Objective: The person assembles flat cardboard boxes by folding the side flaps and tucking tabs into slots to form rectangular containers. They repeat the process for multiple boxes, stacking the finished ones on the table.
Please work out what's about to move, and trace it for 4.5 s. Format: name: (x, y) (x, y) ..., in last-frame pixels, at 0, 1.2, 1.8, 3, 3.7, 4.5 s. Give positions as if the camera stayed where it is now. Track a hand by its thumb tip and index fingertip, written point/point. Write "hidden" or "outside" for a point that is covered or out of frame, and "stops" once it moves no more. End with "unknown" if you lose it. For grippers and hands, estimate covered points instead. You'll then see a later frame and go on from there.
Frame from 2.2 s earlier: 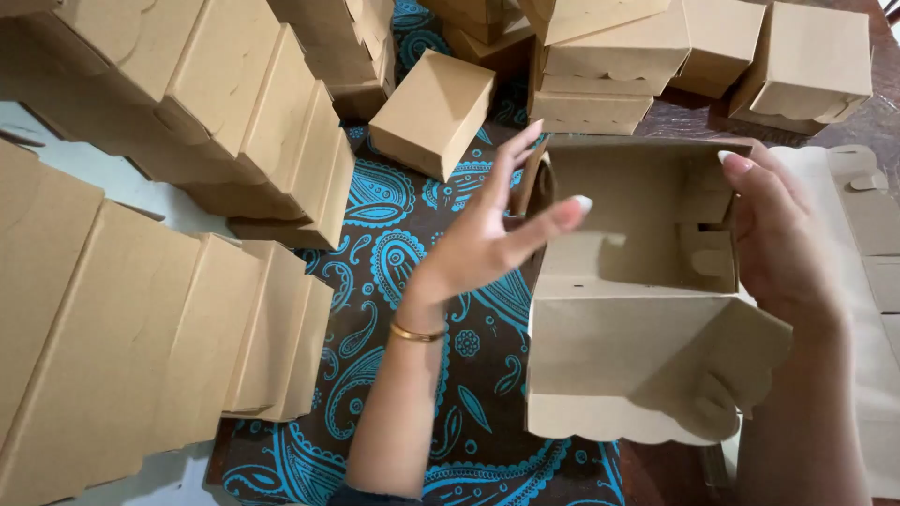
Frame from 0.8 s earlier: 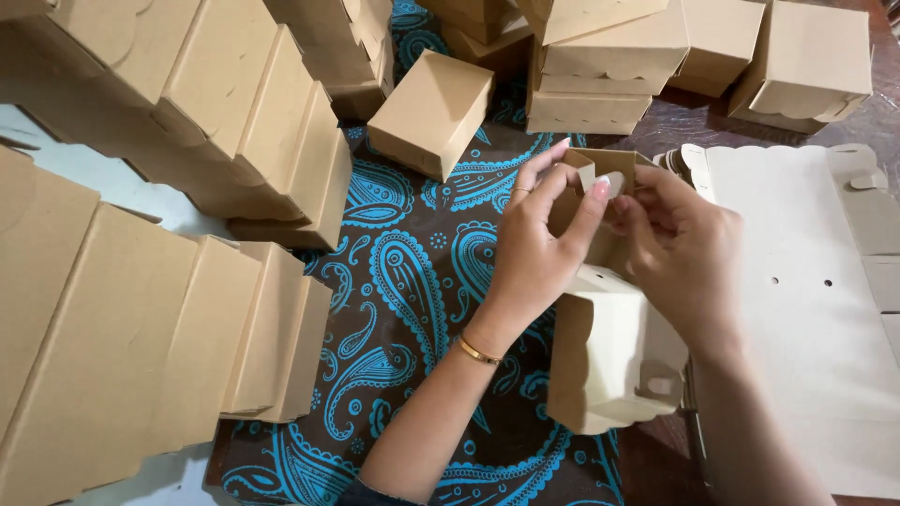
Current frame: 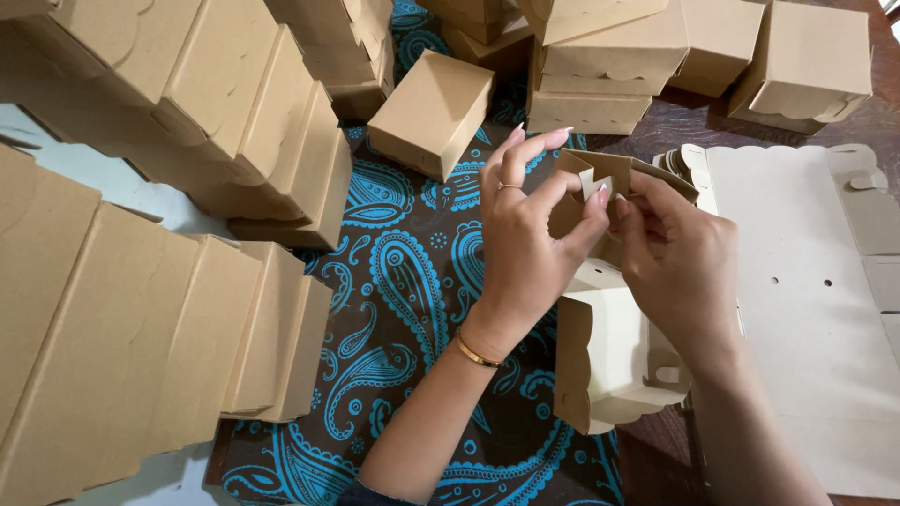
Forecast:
brown cardboard box with lid: (619, 288) (597, 288) (628, 296) (567, 331) (550, 346) (413, 119)
left hand: (599, 191)/(583, 199) (621, 233)/(566, 121) (638, 211)/(603, 164) (497, 401)/(481, 339) (480, 346)/(442, 292) (361, 143)/(328, 140)
right hand: (629, 205)/(613, 190) (578, 266)/(564, 186) (622, 191)/(614, 201) (652, 379)/(644, 314) (624, 336)/(634, 295) (690, 345)/(662, 306)

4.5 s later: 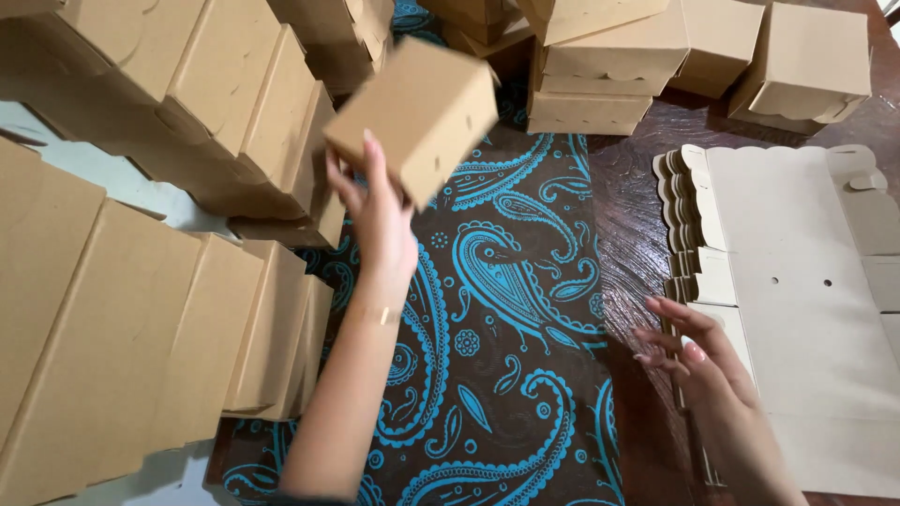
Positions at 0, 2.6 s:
brown cardboard box with lid: (415, 119) (406, 75)
left hand: (363, 143)/(330, 140) (771, 408)/(738, 359)
right hand: (691, 345)/(663, 307) (814, 439)/(815, 405)

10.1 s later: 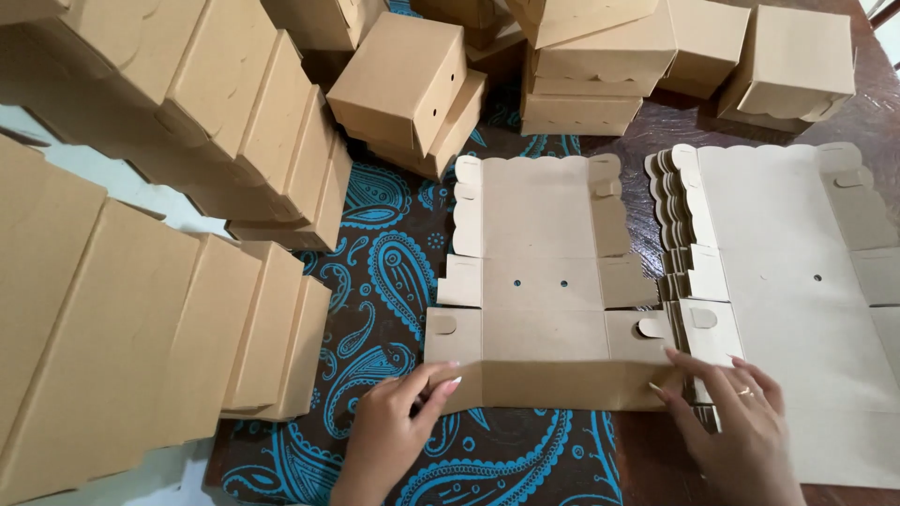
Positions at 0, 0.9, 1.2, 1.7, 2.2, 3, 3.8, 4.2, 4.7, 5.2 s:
flat scalloped cardboard box blank: (543, 292) (541, 345) (540, 352) (539, 351) (552, 283) (538, 301) (550, 285) (546, 282) (537, 284) (538, 308)
left hand: (452, 387)/(452, 362) (443, 385)/(430, 375) (450, 369)/(417, 316) (452, 429)/(454, 352) (451, 297)/(427, 284) (535, 381)/(516, 264) (519, 192)/(499, 136) (523, 234)/(507, 154) (476, 220)/(445, 153) (490, 495)/(500, 396)
right hand: (667, 391)/(675, 360) (694, 394)/(683, 383) (657, 382)/(656, 353) (667, 435)/(642, 370) (663, 281)/(679, 290) (573, 387)/(570, 278) (656, 210)/(708, 158) (631, 207)/(641, 177) (643, 282)/(652, 231) (635, 480)/(606, 404)

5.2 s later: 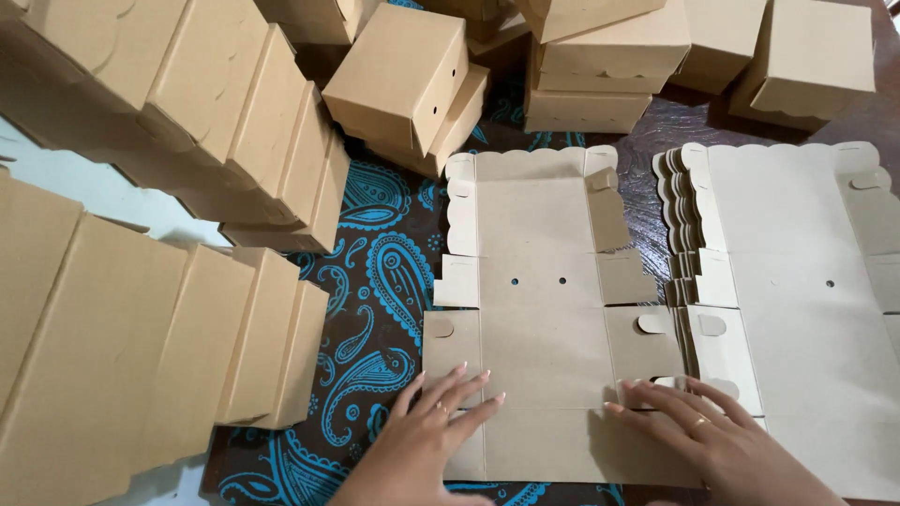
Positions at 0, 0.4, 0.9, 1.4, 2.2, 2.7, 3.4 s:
left hand: (491, 503)/(502, 402) (445, 425)/(472, 401) (510, 430)/(546, 405) (530, 425)/(465, 339) (568, 470)/(544, 369) (565, 470)/(549, 373) (568, 470)/(568, 383)
right hand: (638, 487)/(610, 410) (659, 475)/(630, 419) (608, 435)/(612, 382) (587, 434)/(650, 366) (600, 428)/(627, 347) (608, 390)/(598, 331) (580, 384)/(589, 328)

